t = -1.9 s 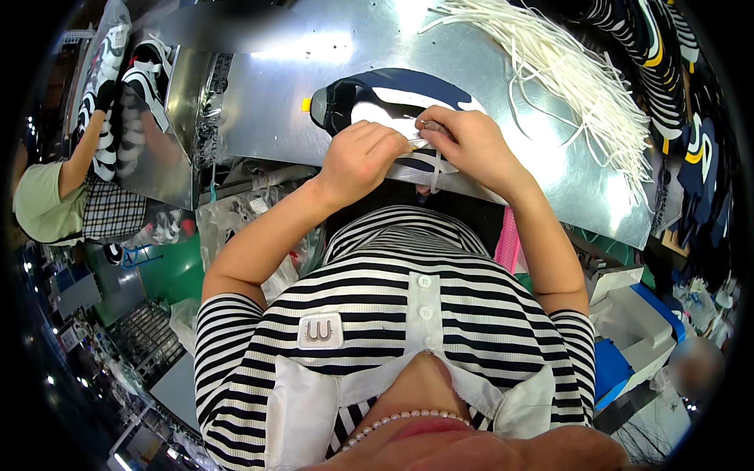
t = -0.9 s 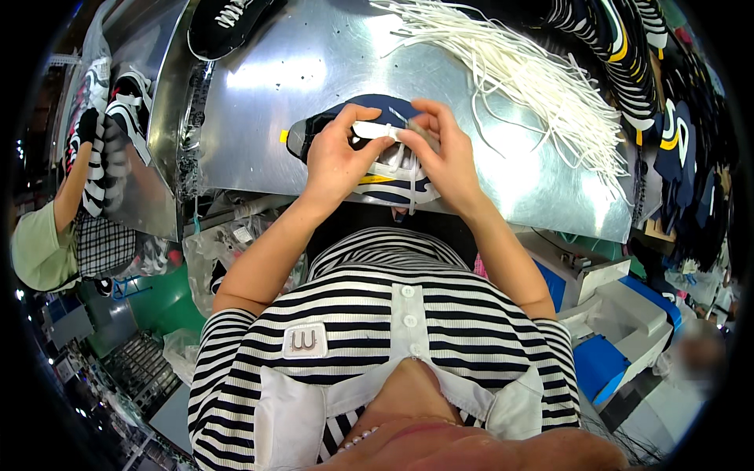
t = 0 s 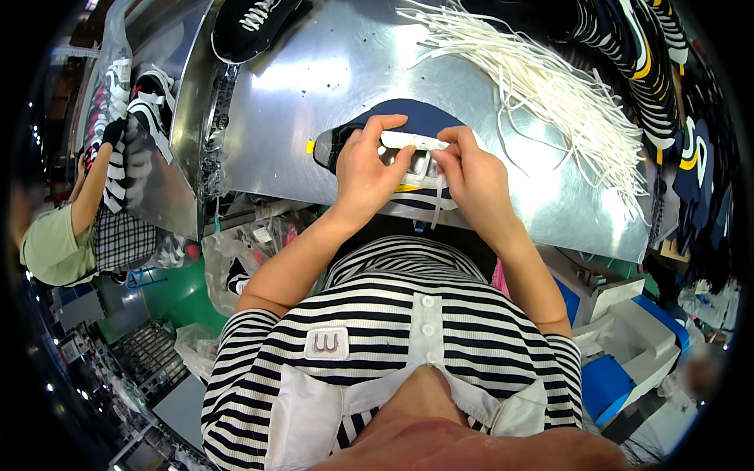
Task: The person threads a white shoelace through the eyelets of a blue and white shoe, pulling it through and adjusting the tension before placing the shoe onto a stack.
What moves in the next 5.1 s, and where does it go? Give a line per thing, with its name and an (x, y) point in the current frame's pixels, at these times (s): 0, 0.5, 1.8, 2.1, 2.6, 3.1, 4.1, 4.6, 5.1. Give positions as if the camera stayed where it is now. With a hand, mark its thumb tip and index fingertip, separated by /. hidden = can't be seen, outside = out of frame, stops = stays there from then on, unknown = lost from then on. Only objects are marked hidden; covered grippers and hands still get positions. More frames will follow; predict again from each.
navy and white shoe upper: (403, 153) (395, 138) (407, 130) (395, 110) (405, 105) (397, 133) (412, 144) (401, 129) (386, 133)
white shoelace: (434, 171) (404, 148) (432, 144) (413, 104) (432, 145) (432, 141) (436, 153) (431, 169) (413, 168)
small lacing hook tool: hidden hidden (449, 170) (432, 250) (432, 213) (456, 137) (488, 153) (503, 161) (424, 142)
left hand: (405, 148)/(397, 122) (389, 151)/(392, 121) (420, 162)/(415, 150) (406, 127)/(401, 114) (410, 141)/(414, 124) (417, 157)/(413, 145) (426, 180)/(418, 165) (410, 171)/(410, 165) (404, 169)/(405, 162)
right hand: (436, 153)/(444, 140) (410, 140)/(418, 128) (438, 171)/(448, 171) (423, 250)/(427, 242) (415, 223)/(417, 220) (439, 135)/(440, 126) (435, 172)/(445, 168) (477, 170)/(479, 147) (419, 154)/(412, 146)

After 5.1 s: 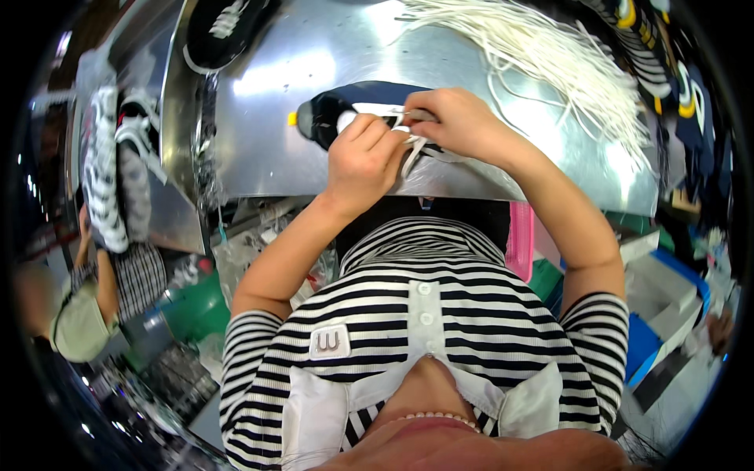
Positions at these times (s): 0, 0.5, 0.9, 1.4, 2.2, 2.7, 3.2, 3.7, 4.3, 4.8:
navy and white shoe upper: (379, 111) (409, 122) (391, 120) (378, 117) (392, 132) (408, 117) (417, 119) (412, 111) (400, 116) (402, 112)
white shoelace: (412, 144) (453, 122) (415, 118) (420, 127) (419, 135) (418, 127) (416, 122) (419, 119) (412, 111) (420, 108)
small lacing hook tool: (421, 115) (440, 103) (457, 93) (430, 94) (442, 99) (449, 102) (438, 143) (463, 158) (432, 124) (442, 146)
left hand: (404, 146)/(404, 138) (413, 154)/(413, 143) (397, 106)/(373, 80) (404, 117)/(387, 95) (394, 127)/(387, 97) (402, 138)/(404, 101) (398, 100)/(401, 90) (390, 146)/(385, 119) (406, 141)/(393, 126) (407, 140)/(397, 122)
right hand: (416, 128)/(409, 121) (643, 26)/(635, 18) (428, 98)/(429, 89) (419, 101)/(420, 90) (444, 121)/(445, 110) (433, 100)/(436, 87) (410, 151)/(406, 146) (436, 163)/(433, 153) (407, 120)/(408, 120) (431, 147)/(436, 145)

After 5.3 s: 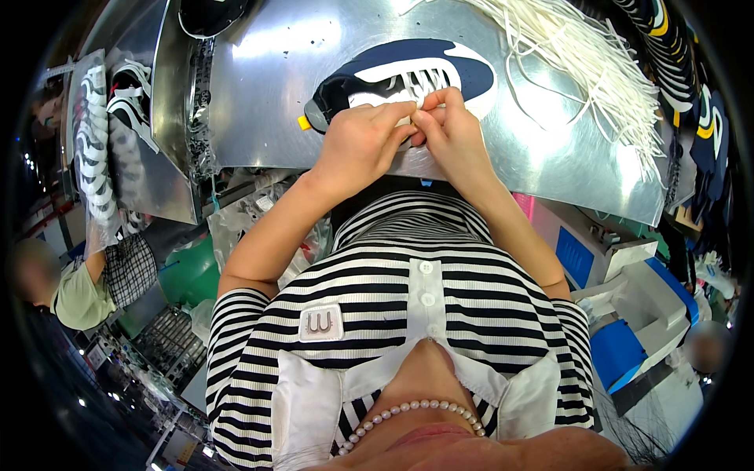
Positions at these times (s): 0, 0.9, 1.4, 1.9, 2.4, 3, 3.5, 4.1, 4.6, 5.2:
navy and white shoe upper: (404, 85) (406, 116) (416, 111) (417, 104) (291, 55) outside stops
white shoelace: (419, 85) outside stops
small lacing hook tool: (456, 114) (472, 89) hidden hidden hidden hidden hidden hidden hidden outside
left hand: (409, 132)/(413, 110) (399, 160)/(373, 151) (416, 110)/(410, 99) (372, 121)/(357, 96) (303, 31)/(304, 37) outside unknown
right hand: (420, 116)/(427, 115) (452, 83)/(457, 77) (440, 96)/(445, 91) (458, 85)/(459, 84) (428, 59)/(427, 58) (435, 83)/(439, 78) (426, 81)/(430, 73) outside (487, 22)/(486, 11) outside

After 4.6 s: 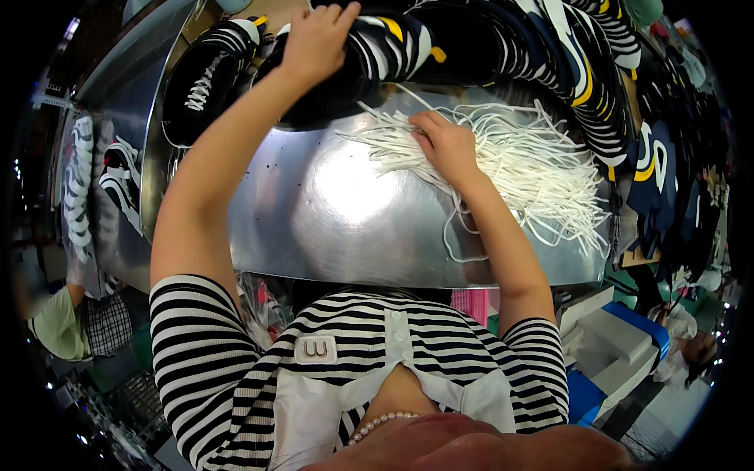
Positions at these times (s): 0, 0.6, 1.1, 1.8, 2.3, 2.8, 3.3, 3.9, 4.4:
small lacing hook tool: hidden (458, 84) hidden hidden (359, 232) (362, 228) (365, 224) (364, 229) hidden
stack of nested shoe uppers: (348, 65) (339, 82) stops
navy and white shoe upper: hidden (308, 96) (310, 100) (294, 236) (297, 223) (308, 217) (313, 206) (313, 211) (312, 228)
white shoelace: hidden (386, 78) (415, 115) (354, 180) (351, 196) (347, 214) (344, 231) (341, 240) (340, 247)
left hand: (333, 41)/(356, 8) (339, 151)/(327, 123) (258, 129)/(254, 127) (366, 276)/(374, 263) (278, 224)/(268, 219) (312, 199)/(338, 203) (319, 214)/(340, 210) (330, 225)/(338, 214) (328, 247)/(331, 232)
right hand: (415, 135)/(414, 124) (411, 92)/(406, 76) (411, 143)/(408, 134) (335, 161)/(333, 150) (338, 237)/(337, 234) (357, 199)/(354, 190) (342, 223)/(341, 223) (351, 234)/(355, 224) (355, 235)/(357, 224)

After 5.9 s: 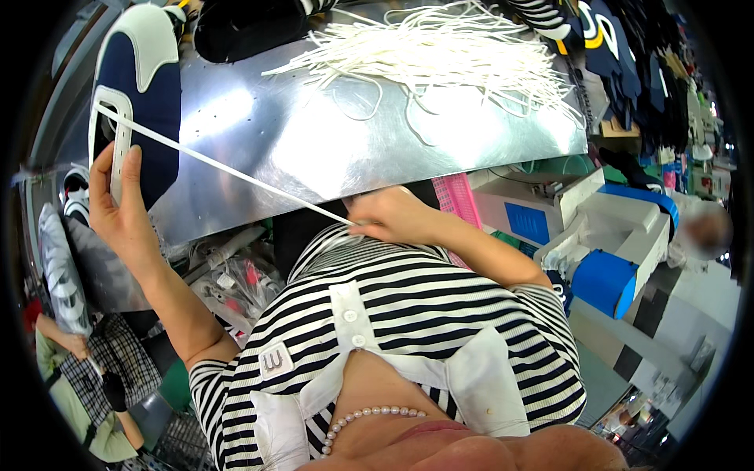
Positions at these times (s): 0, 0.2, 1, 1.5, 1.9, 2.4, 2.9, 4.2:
navy and white shoe upper: (137, 104) (275, 129) (273, 134) (277, 136) (266, 144) (256, 152) (243, 131) (303, 126)
white shoelace: (230, 171) (343, 157) (295, 104) (303, 101) (294, 106) (308, 158) (283, 187) (325, 169)
left hand: (145, 148)/(137, 139) (263, 150)/(256, 132) (299, 129)/(293, 132) (298, 141)/(296, 128) (293, 152)/(293, 132) (277, 189)/(287, 172) (260, 158)/(268, 142) (307, 126)/(305, 121)
right hand: (350, 232)/(356, 224) (359, 199)/(357, 195) (320, 130)/(327, 119) (319, 137)/(327, 127) (298, 128)/(311, 116) (369, 96)/(367, 84) (364, 124)/(371, 114) (356, 105)/(367, 105)

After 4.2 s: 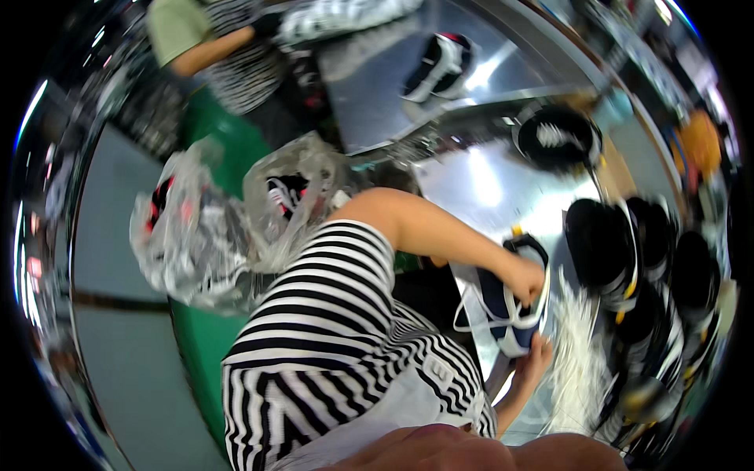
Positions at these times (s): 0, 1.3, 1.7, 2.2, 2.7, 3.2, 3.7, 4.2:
small lacing hook tool: hidden (545, 325) (540, 317) (532, 314) (529, 314) hidden hidden hidden
navy and white shoe upper: (518, 297) (537, 296) (515, 285) (517, 285) (517, 286) (514, 292) (508, 288) (505, 289)
white shoelace: (489, 323) (535, 318) (516, 313) (509, 317) (513, 319) (508, 324) (511, 322) (545, 301)
left hand: (523, 304)/(524, 301) (547, 306)/(551, 303) (533, 289)/(516, 286) (526, 300)/(523, 292) (520, 298)/(519, 294) (520, 295)/(507, 307) (518, 305)/(518, 297) (519, 273)/(524, 264)
right hand: (536, 333)/(535, 340) (543, 325)/(546, 319) (534, 306)/(544, 300) (525, 306)/(537, 308) (529, 317)/(530, 320) (540, 318)/(539, 317) (541, 301)/(540, 297) (547, 300)/(545, 299)

